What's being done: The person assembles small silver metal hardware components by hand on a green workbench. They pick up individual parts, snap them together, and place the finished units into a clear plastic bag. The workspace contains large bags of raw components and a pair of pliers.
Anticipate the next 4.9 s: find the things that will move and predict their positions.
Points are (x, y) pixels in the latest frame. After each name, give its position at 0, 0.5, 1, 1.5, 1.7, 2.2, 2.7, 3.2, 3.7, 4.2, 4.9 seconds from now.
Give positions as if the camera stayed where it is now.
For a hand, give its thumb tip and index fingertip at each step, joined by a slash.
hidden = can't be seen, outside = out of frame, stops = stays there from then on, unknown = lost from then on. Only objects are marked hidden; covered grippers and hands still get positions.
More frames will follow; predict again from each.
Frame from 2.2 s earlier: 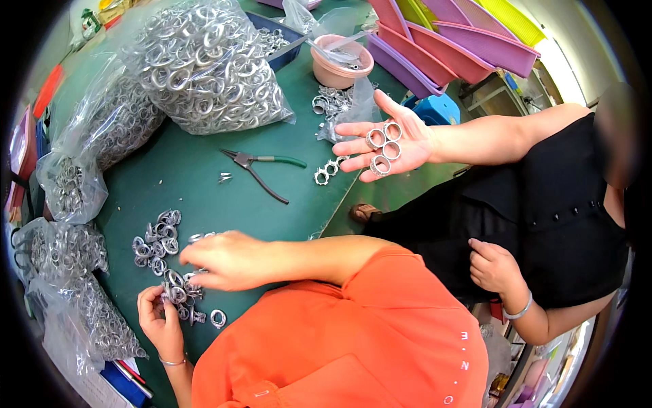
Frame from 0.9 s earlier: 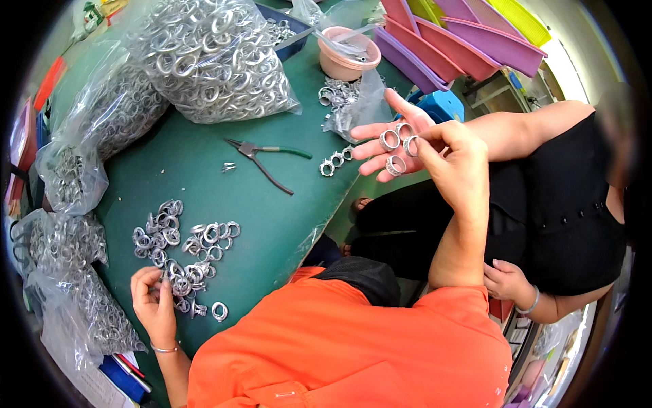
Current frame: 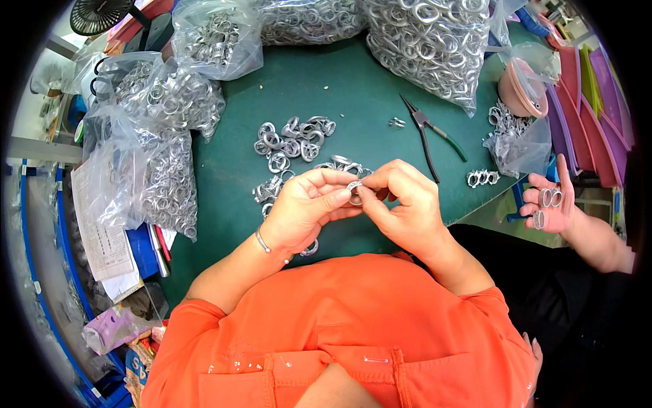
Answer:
wide patterned silver ring: (354, 193) (354, 189) (353, 188) (341, 194) (351, 202) (354, 203) (367, 202) (360, 196) (360, 196) (360, 198) (355, 198)
wide patterned silver ring: (556, 199) (556, 199) (556, 199) (556, 199) (556, 199) (550, 195) (428, 191) (371, 195) (368, 194) (368, 196) (363, 193)
left hand: (344, 188)/(354, 178) (347, 192)/(353, 178) (348, 194)/(353, 179) (338, 199)/(338, 181) (342, 199)/(346, 187) (349, 198)/(351, 189) (364, 204)/(370, 185) (355, 197)/(364, 182) (354, 196)/(364, 181) (355, 198)/(364, 182) (354, 202)/(361, 182)
right hand: (362, 190)/(369, 186) (364, 190)/(368, 184) (365, 192)/(366, 184) (356, 199)/(361, 195) (405, 205)/(407, 198) (545, 191)/(541, 169) (437, 188)/(439, 180) (375, 191)/(376, 183) (373, 190)/(377, 186) stops

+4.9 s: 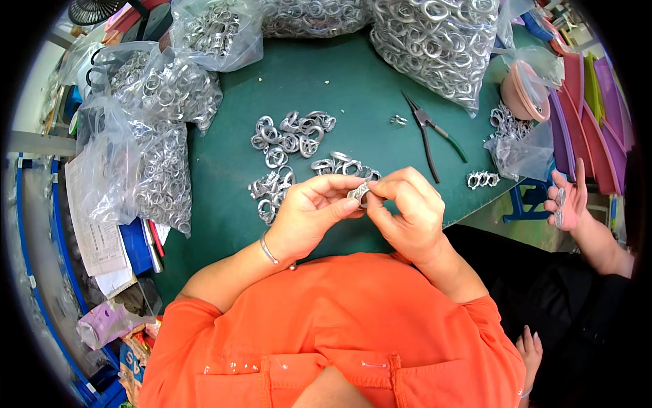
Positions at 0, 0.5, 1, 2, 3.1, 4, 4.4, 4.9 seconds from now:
wide patterned silver ring: (354, 196) (353, 193) (352, 193) (380, 187) (572, 221) hidden hidden hidden
wide patterned silver ring: (364, 192) (364, 193) (365, 196) (396, 194) (578, 220) hidden hidden hidden
silver ring with long top: hidden hidden hidden hidden hidden (275, 187) (290, 194) (318, 206)
studded silver ring: hidden hidden hidden hidden hidden (285, 186) (298, 194) (327, 197)
left hand: (353, 200)/(361, 180) (354, 208)/(357, 177) (354, 206)/(352, 174) (326, 184)/(318, 151) (315, 180)/(311, 165) (285, 198)/(276, 180) (298, 207)/(288, 177) (332, 215)/(322, 183)
right hand: (371, 192)/(376, 188) (370, 194)/(377, 188) (372, 189)/(368, 178) (389, 188)/(392, 178) (575, 228)/(577, 224) (354, 174)/(354, 164) (373, 169)/(371, 157) (337, 201)/(335, 185)

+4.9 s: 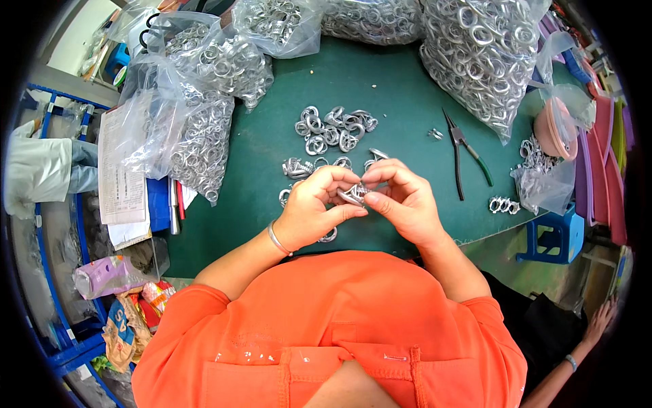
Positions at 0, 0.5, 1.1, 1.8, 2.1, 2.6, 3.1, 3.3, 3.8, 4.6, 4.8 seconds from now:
silver ring with long top: (348, 197) (347, 188) (359, 214) (361, 207) (356, 210) (354, 214) (351, 235) (341, 215) (348, 224) stops
studded silver ring: (359, 191) (360, 192) (364, 210) (366, 204) (361, 208) (367, 214) (368, 234) (391, 196) (391, 199) hidden hidden
tangled bunch of silver rings: hidden hidden hidden hidden hidden hidden hidden hidden (338, 187) (359, 192) (358, 195)
left hand: (360, 209)/(356, 177) (351, 199)/(351, 181) (350, 223)/(354, 215) (355, 216)/(356, 207) (349, 218)/(351, 211) (349, 223)/(348, 214) (347, 243)/(346, 232) (332, 224)/(332, 215) (334, 181)/(339, 171) (357, 203)/(356, 182) (354, 206)/(355, 186)
right hand: (368, 195)/(369, 180) (362, 207)/(362, 195) (367, 224)/(370, 220) (371, 203)/(377, 209) (364, 205)/(370, 212) (365, 226)/(375, 223) (374, 250)/(372, 241) (374, 200)/(374, 188) (393, 199)/(398, 185) (358, 198)/(356, 196) (361, 190)/(359, 192)

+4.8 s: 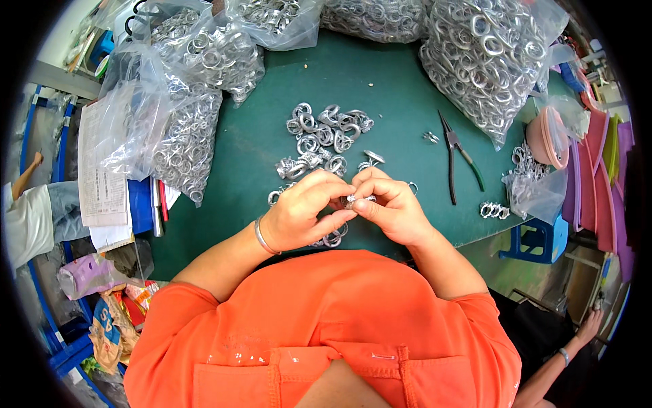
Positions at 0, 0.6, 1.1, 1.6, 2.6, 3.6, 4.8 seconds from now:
tangled bunch of silver rings: (352, 200) (356, 130) (345, 159) (342, 163) (340, 181) hidden hidden
small clump of silver rings: hidden hidden hidden hidden (348, 128) (349, 124) (372, 124)
left hand: (348, 211)/(350, 192) (327, 167)/(321, 131) (331, 168)/(338, 141) (338, 173)/(333, 162) (335, 186)/(326, 183) (320, 145)/(321, 136) (313, 168)/(315, 162)
right hand: (356, 195)/(353, 197) (367, 149)/(372, 139) (361, 173)/(368, 163) (354, 177)/(364, 165) (350, 193)/(355, 187) (353, 126)/(352, 115) (359, 175)/(354, 166)

